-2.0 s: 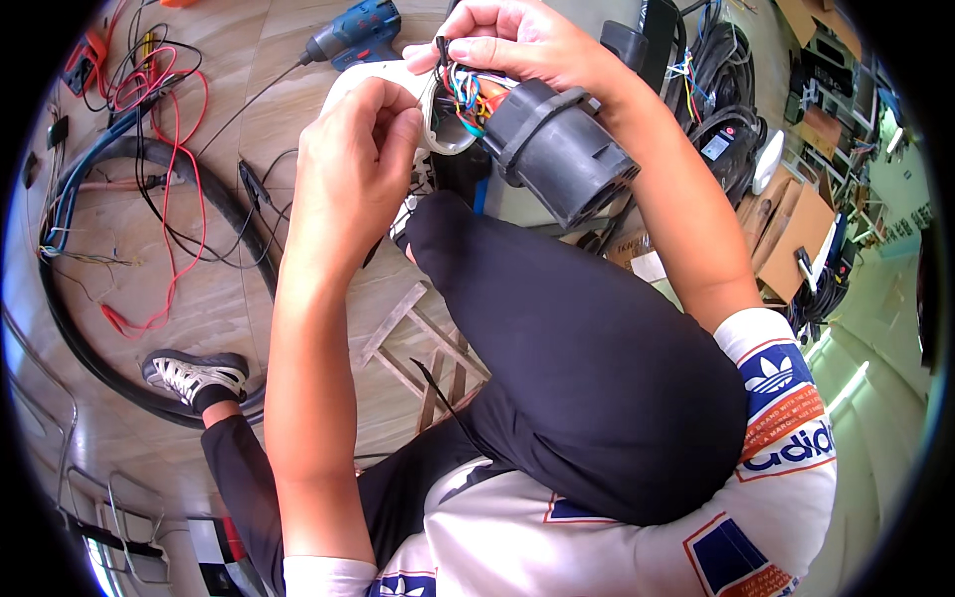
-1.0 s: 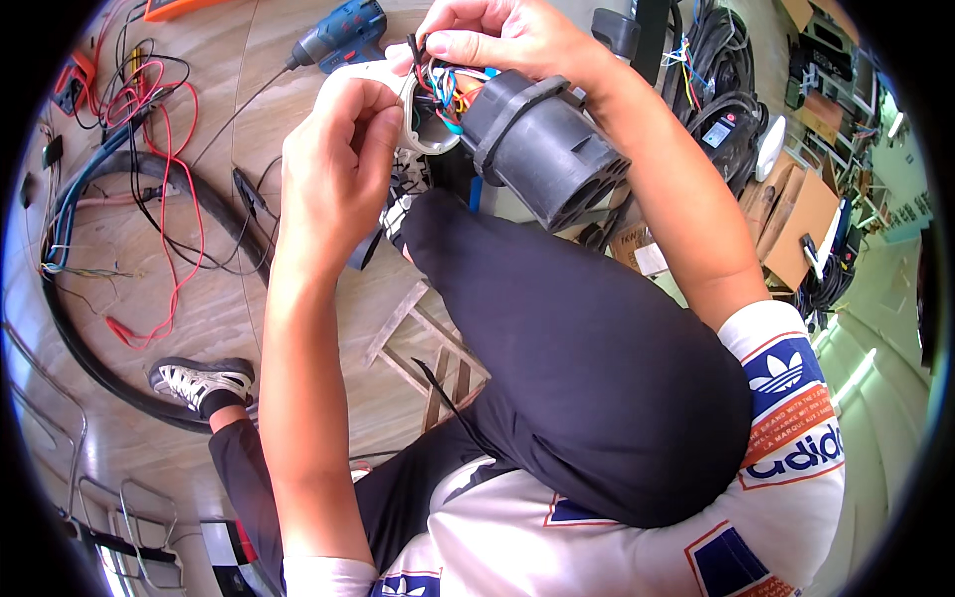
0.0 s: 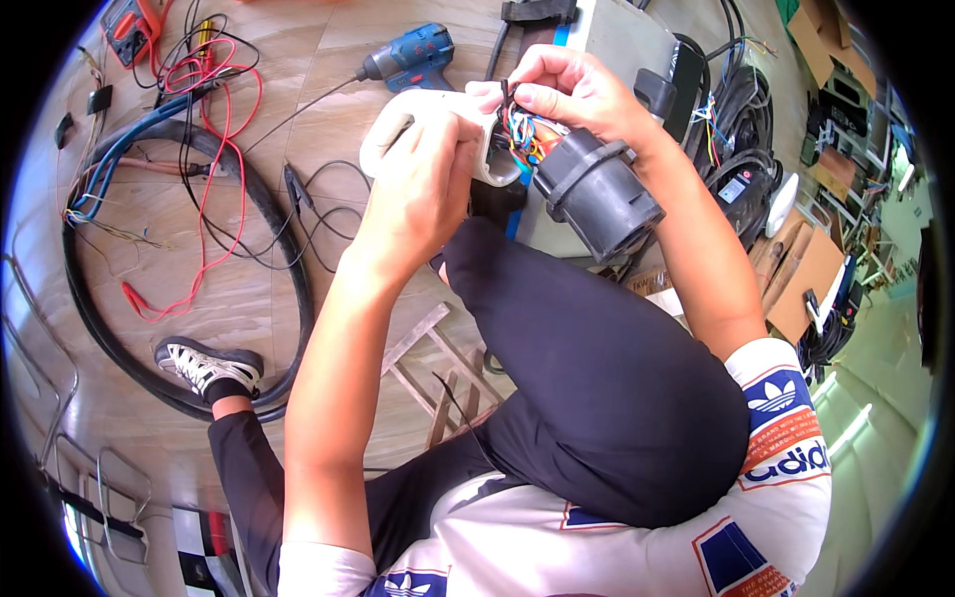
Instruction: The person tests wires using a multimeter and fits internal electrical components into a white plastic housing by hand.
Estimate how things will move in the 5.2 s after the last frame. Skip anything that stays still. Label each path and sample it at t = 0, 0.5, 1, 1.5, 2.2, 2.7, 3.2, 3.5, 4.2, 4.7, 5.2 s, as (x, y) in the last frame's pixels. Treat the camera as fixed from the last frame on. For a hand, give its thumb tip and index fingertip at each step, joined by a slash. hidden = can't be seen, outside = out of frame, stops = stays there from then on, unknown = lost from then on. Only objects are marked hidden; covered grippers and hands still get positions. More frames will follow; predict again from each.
white plastic charging gun housing: (440, 122) (445, 121) (446, 119) (442, 124) (412, 123) (434, 139) (443, 135) (436, 137) (436, 137) (435, 130) (437, 129)
black connector head with colored wires: (597, 191) (597, 194) (597, 193) (600, 192) (609, 194) (621, 182) (629, 178) (621, 182) (612, 188) stops
black test lead clip: (297, 190) (297, 190) (297, 190) (297, 190) (297, 190) (297, 190) (297, 190) (290, 186) (377, 176) (460, 170) (402, 130)
left hand: (471, 145)/(473, 138) (473, 143)/(476, 134) (476, 143)/(478, 135) (477, 141)/(478, 133) (486, 135)/(490, 115) (296, 201)/(286, 195) (150, 271)/(151, 281) (322, 193)/(286, 204) (410, 176)/(382, 175) (493, 178)/(449, 177) (438, 144)/(403, 123)
right hand: (518, 95)/(506, 94) (517, 95)/(506, 97) (517, 97)/(507, 99) (514, 101)/(503, 101) (519, 117)/(504, 114) (525, 110)/(541, 106) (534, 105)/(554, 102) (530, 107)/(544, 106) (513, 116)/(513, 112) (510, 116)/(524, 112) (514, 120)/(507, 114)

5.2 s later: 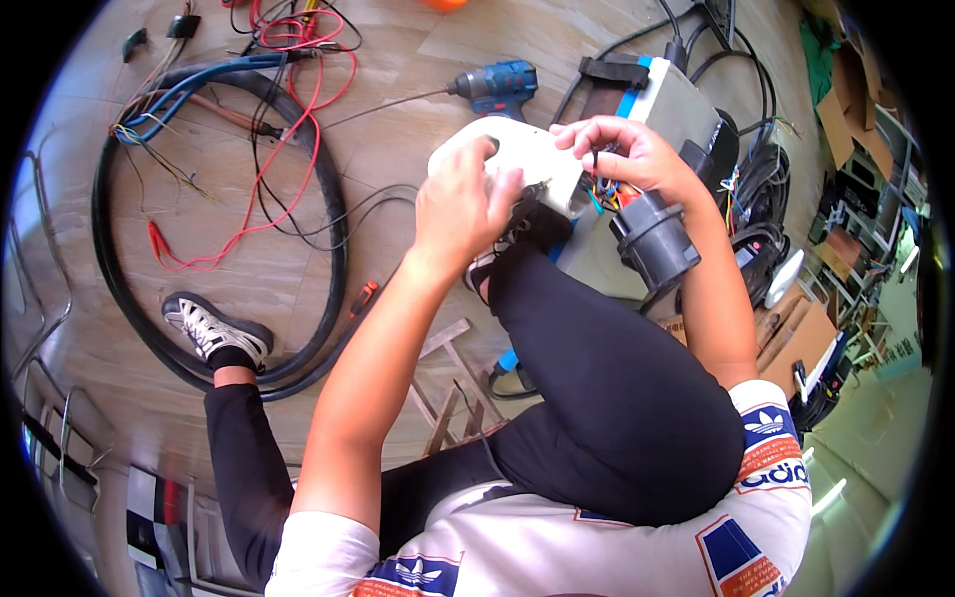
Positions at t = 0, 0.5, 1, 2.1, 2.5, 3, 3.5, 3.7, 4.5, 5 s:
white plastic charging gun housing: (519, 157) (516, 162) (517, 164) (513, 166) (515, 165) (508, 164) (512, 159) (513, 157) (511, 207) (483, 337)
black connector head with colored wires: (654, 239) (647, 242) (645, 243) (648, 239) (651, 236) (657, 226) (668, 219) (664, 209) (649, 218) (633, 357)
orange digital multimeter: (443, 4) outside outside (386, 47) stops
left hand: (515, 169)/(486, 144) (436, 35)/outside (450, 23)/outside (380, 121)/(394, 84) (379, 201)/(363, 188) (358, 267)/(339, 280) (367, 259)/(351, 263) (368, 258)/(353, 257) outside outside
right hand: (587, 164)/(580, 158) (589, 148)/(565, 158) (592, 139)/(565, 162) (599, 137)/(572, 157) (600, 137)/(573, 154) (594, 150)/(582, 152) (605, 145)/(578, 140) (601, 136)/(572, 130) (616, 206)/(585, 150) (611, 363)/(599, 302)

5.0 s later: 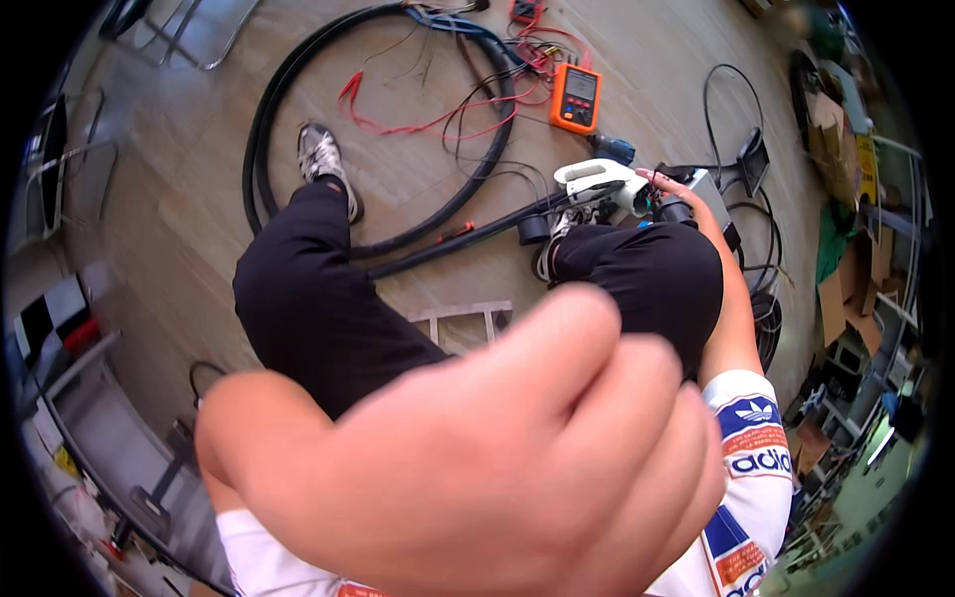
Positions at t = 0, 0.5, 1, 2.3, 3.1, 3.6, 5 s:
white plastic charging gun housing: (604, 182) (606, 170) (601, 185) (612, 174) (603, 157) (631, 189) (619, 191)
black connector head with colored wires: (675, 213) (673, 211) (676, 238) (678, 229) stops
left hand: (641, 481)/(688, 476) (307, 246)/(306, 208) (339, 98)/(335, 96) (428, 82)/(430, 80) (643, 182)/(643, 176) (645, 180)/(644, 183) (651, 183)/(635, 186)
right hand: (663, 214)/(663, 171) (653, 219)/(653, 169) (645, 190)/(633, 189) (648, 188)/(635, 183) (661, 186)/(635, 167) (660, 185)/(636, 167) (673, 218)/(676, 184)

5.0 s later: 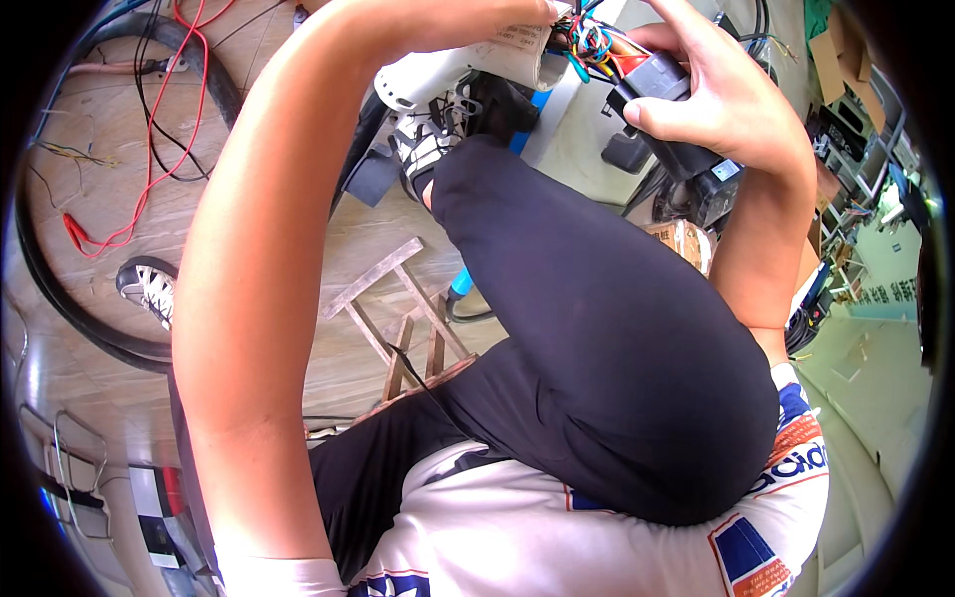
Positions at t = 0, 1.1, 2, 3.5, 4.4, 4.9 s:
white plastic charging gun housing: (485, 60) (426, 45) (508, 50) (383, 5) (419, 27) (457, 34)
black connector head with colored wires: (671, 116) (665, 111) (665, 87) hidden outside (682, 31)
left hand: (560, 14)/(519, 28) (546, 32)/(523, 43) outside/(510, 16) outside outside outside
right hand: (646, 112)/outside (630, 105)/(628, 53) (640, 155)/(664, 21) unknown

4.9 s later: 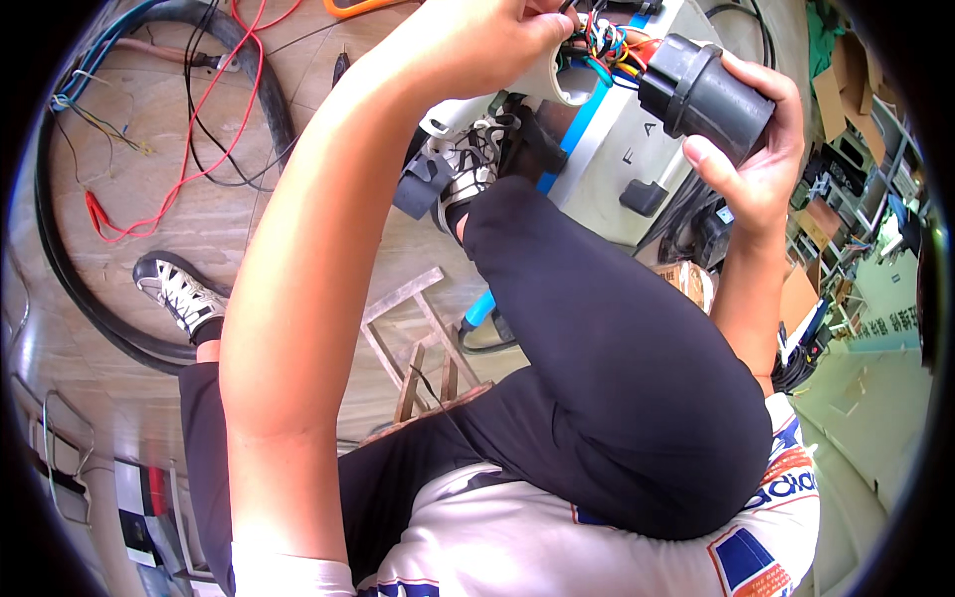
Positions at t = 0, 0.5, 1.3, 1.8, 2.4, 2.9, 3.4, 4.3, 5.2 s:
white plastic charging gun housing: (515, 82) (507, 90) (491, 88) (494, 85) (439, 58) (504, 55) (504, 49) (485, 47) (455, 24)
black connector head with colored wires: (707, 99) (706, 101) (702, 98) (700, 97) (707, 92) (719, 82) (722, 61) (712, 34) (692, 26)
thin colored cable-end wires: (107, 127) (107, 127) (107, 127) (107, 127) (107, 127) (107, 127) (102, 95) (92, 99) (102, 121)
left hand: (575, 23)/(559, 24) (579, 19)/(561, 16) (566, 31)/(555, 32) (554, 22)/(535, 24) (571, 23)/(562, 18) (161, 55)/(173, 49) (86, 108)/(93, 99) (89, 122)/(95, 108) unknown
right hand: (693, 139)/(729, 56) (687, 144)/(726, 61) (687, 148)/(726, 59) (685, 144)/(726, 57) (689, 133)/(734, 47) (713, 112)/(746, 48) (716, 98)/(748, 29) (708, 75)/outside unknown

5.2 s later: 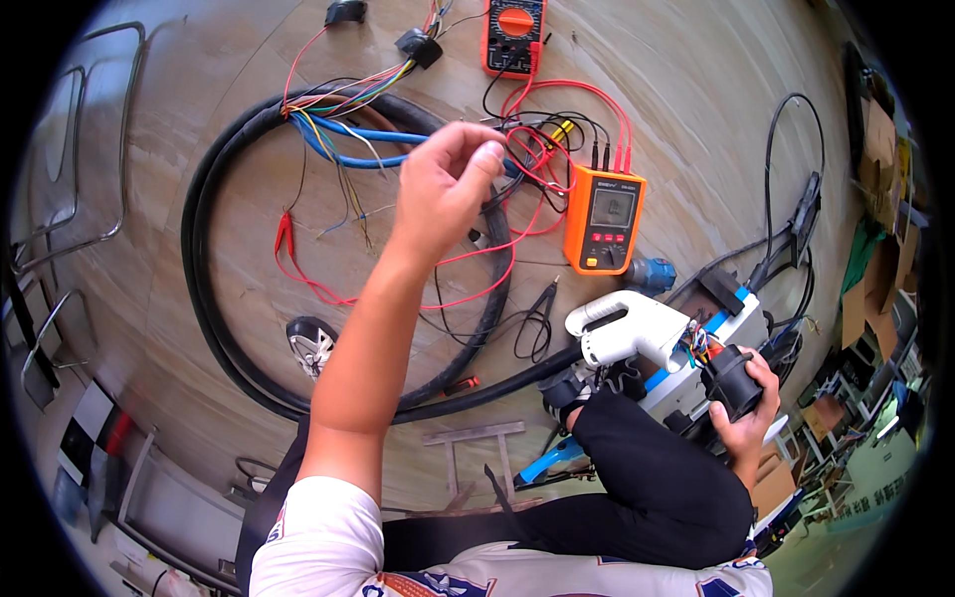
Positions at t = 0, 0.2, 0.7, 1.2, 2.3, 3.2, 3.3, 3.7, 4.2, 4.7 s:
white plastic charging gun housing: (638, 325) (638, 326) (658, 343) (628, 364) (594, 439) outside outside outside outside (470, 594)
black connector head with colored wires: (737, 375) (735, 376) (734, 386) (710, 419) outside outside outside outside outside outside
left hand: (499, 146)/(501, 140) (559, 240)/(561, 233) (668, 360)/(668, 329) (652, 382)/(671, 331) (618, 460)/(622, 420) outside outside outside outside outside

